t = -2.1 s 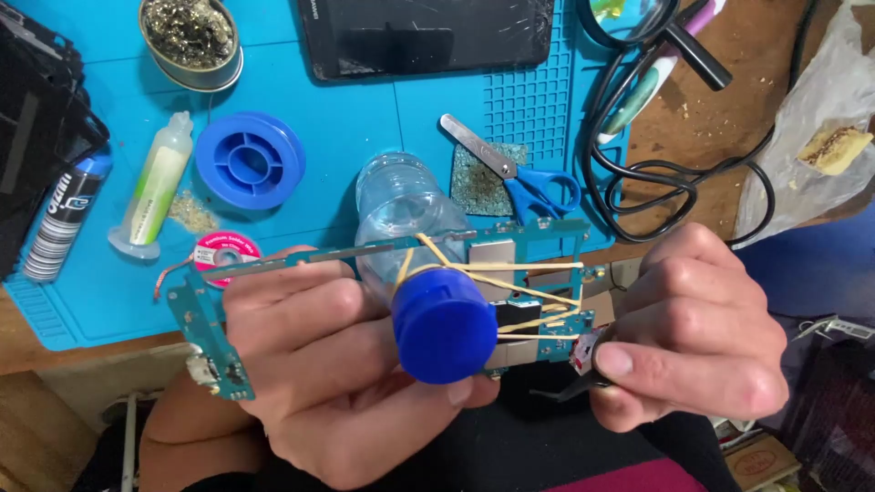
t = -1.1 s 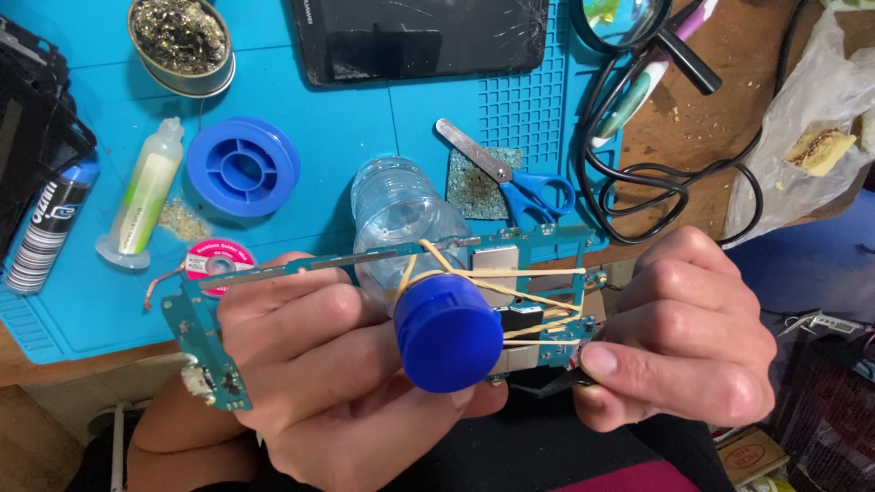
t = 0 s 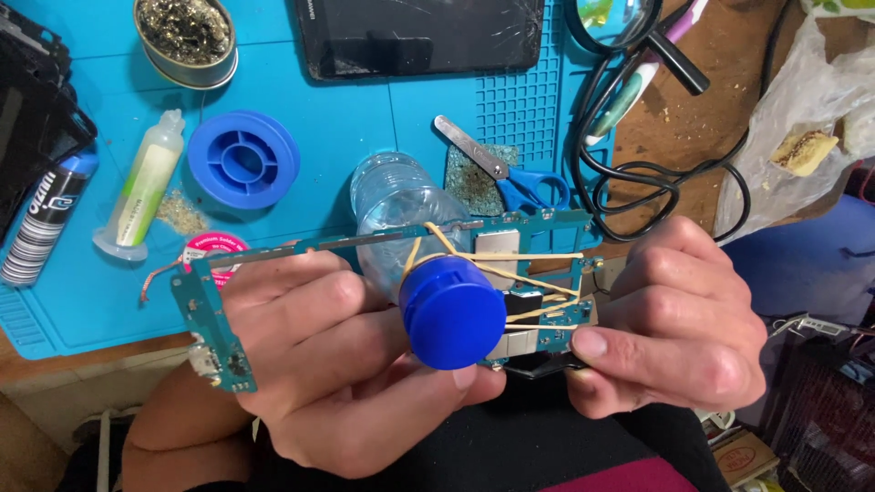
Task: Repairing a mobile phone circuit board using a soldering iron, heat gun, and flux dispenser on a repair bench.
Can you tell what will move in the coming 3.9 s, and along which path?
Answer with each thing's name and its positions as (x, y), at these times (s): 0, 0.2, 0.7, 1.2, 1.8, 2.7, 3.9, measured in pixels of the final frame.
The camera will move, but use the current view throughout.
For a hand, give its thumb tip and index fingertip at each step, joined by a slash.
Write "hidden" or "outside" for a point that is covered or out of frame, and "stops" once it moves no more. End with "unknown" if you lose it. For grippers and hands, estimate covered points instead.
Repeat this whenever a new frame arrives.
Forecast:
black curved tweezers: (554, 366) (553, 366) (552, 365) (551, 363) (573, 364) hidden (444, 246)
left hand: (494, 369)/(481, 373) (491, 368)/(483, 377) (491, 372)/(478, 373) (492, 369)/(477, 374) (494, 369)/(471, 372) (452, 369)/(404, 364) (447, 314)/(418, 319)
right hand: (573, 376)/(593, 334) (571, 376)/(591, 334) (573, 377)/(594, 334) (571, 372)/(593, 334) (598, 370)/(608, 331) (469, 314)/(490, 294) (568, 356)/(565, 319)

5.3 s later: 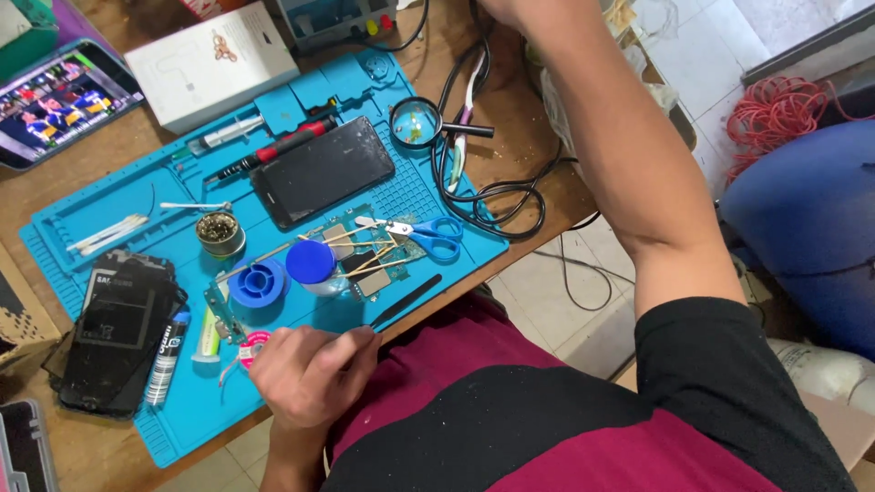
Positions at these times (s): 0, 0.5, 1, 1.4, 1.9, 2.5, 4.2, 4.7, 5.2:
black corded heat gun with metal nozzle: hidden hidden (513, 16) (553, 67) (613, 83) (678, 73) outside (771, 84) (819, 296)
purple and white toothbrush: (466, 112) (466, 112) (466, 112) (466, 112) (466, 112) (466, 112) (517, 156) (470, 140) (470, 140)
left hand: (379, 332)/(363, 332) (375, 330)/(359, 332) (373, 333)/(357, 336) (372, 333)/(355, 335) (379, 326)/(360, 336) (426, 339)/(416, 335) (500, 250)/(487, 200) (494, 254)/(499, 205) (476, 371)/(469, 368)

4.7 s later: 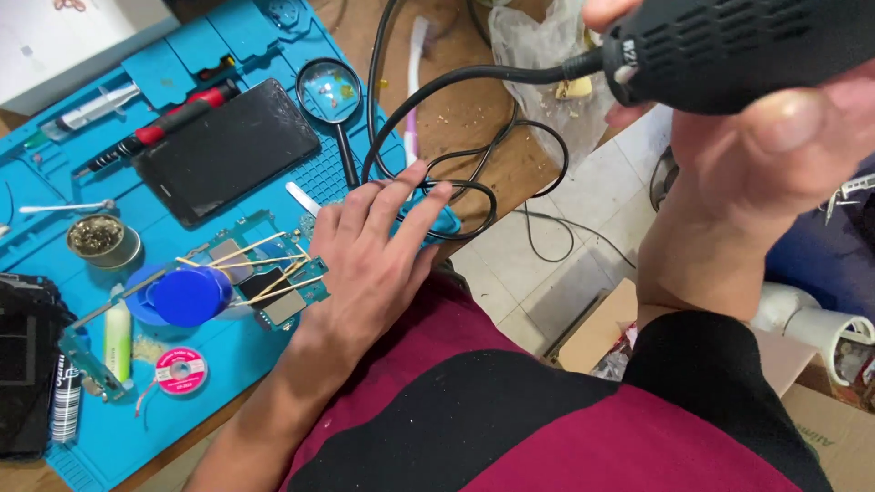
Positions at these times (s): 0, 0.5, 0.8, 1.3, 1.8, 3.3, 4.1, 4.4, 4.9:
black corded heat gun with metal nozzle: (759, 48) (796, 313) (688, 420) (668, 371) (570, 373) (431, 353) (375, 338) (393, 347) (406, 340)
left hand: (442, 242)/(442, 190) (419, 399)/(412, 393) (379, 446)/(411, 347) (427, 406)/(465, 385) (436, 344)/(459, 318) (313, 467)/(346, 381) (353, 379)/(350, 323) (355, 387)/(359, 331) (390, 373)/(391, 322)
right hand: (753, 102)/outside (819, 304)/(726, 310) (741, 401)/(725, 383) (686, 349)/(647, 367) (523, 436)/(481, 375) (408, 402)/(376, 365) (390, 360)/(380, 347) (409, 357)/(393, 334) (393, 368)/(378, 348)

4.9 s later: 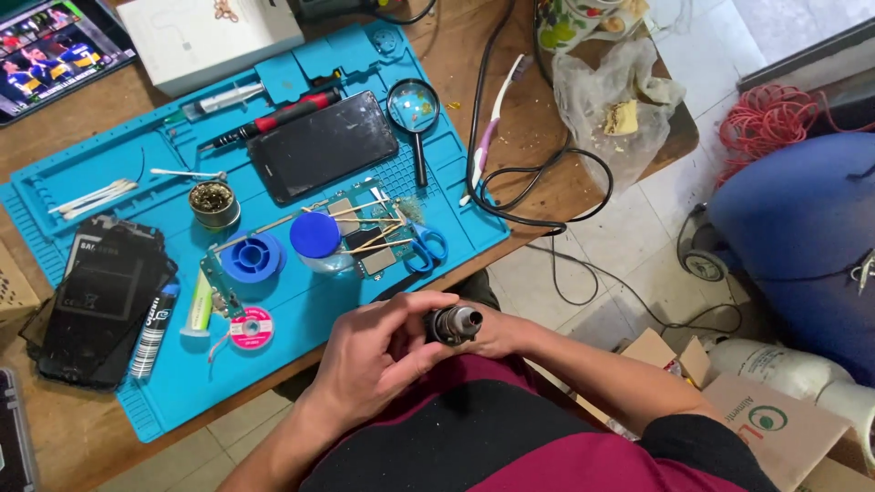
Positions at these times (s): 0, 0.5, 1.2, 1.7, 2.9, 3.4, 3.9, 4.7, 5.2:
black corded heat gun with metal nozzle: (454, 324) (440, 327) (427, 338) (423, 339) (431, 340) (417, 324) (413, 312) stops
left hand: (444, 343)/(451, 296) (444, 348)/(447, 302) (445, 352)/(446, 307) (441, 358)/(441, 311) (434, 364)/(447, 308) (413, 348)/(411, 294) (405, 337)/(392, 296) (402, 331)/(389, 298) (401, 330)/(388, 296)
right hand: (434, 354)/(419, 337) (430, 348)/(420, 336) (441, 348)/(424, 324) (436, 350)/(412, 325) (440, 331)/(462, 325) (455, 338)/(419, 334) (461, 344)/(436, 323) (438, 335)/(414, 327) (438, 335)/(412, 321)

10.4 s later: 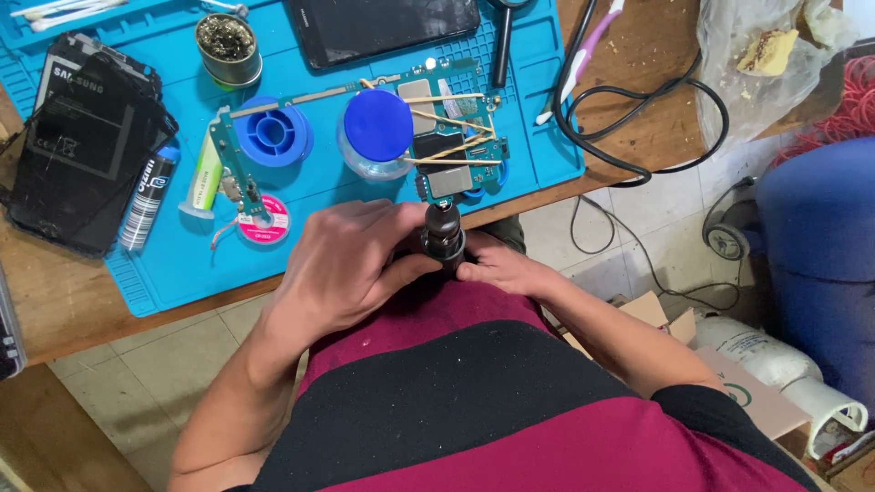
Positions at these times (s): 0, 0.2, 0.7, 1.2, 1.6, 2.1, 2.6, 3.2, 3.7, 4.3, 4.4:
black corded heat gun with metal nozzle: (443, 235) (443, 235) (444, 234) (444, 234) (444, 235) (442, 235) (442, 235) (444, 235) (452, 246) (490, 273) (484, 269)
left hand: (439, 265)/(433, 222) (439, 265)/(433, 223) (439, 266)/(435, 223) (439, 265)/(434, 225) (440, 267)/(438, 222) (438, 267)/(437, 223) (440, 267)/(435, 225) (441, 268)/(433, 222) (448, 278)/(445, 223) (398, 272)/(389, 248) (378, 246)/(358, 222)
right hand: (456, 268)/(434, 245) (457, 269)/(434, 246) (486, 257)/(459, 238) (485, 265)/(467, 235) (461, 275)/(447, 251) (451, 271)/(444, 257) (456, 271)/(442, 254) (458, 271)/(445, 251) (460, 279)/(450, 254) (450, 298)/(431, 252) (445, 298)/(427, 251)

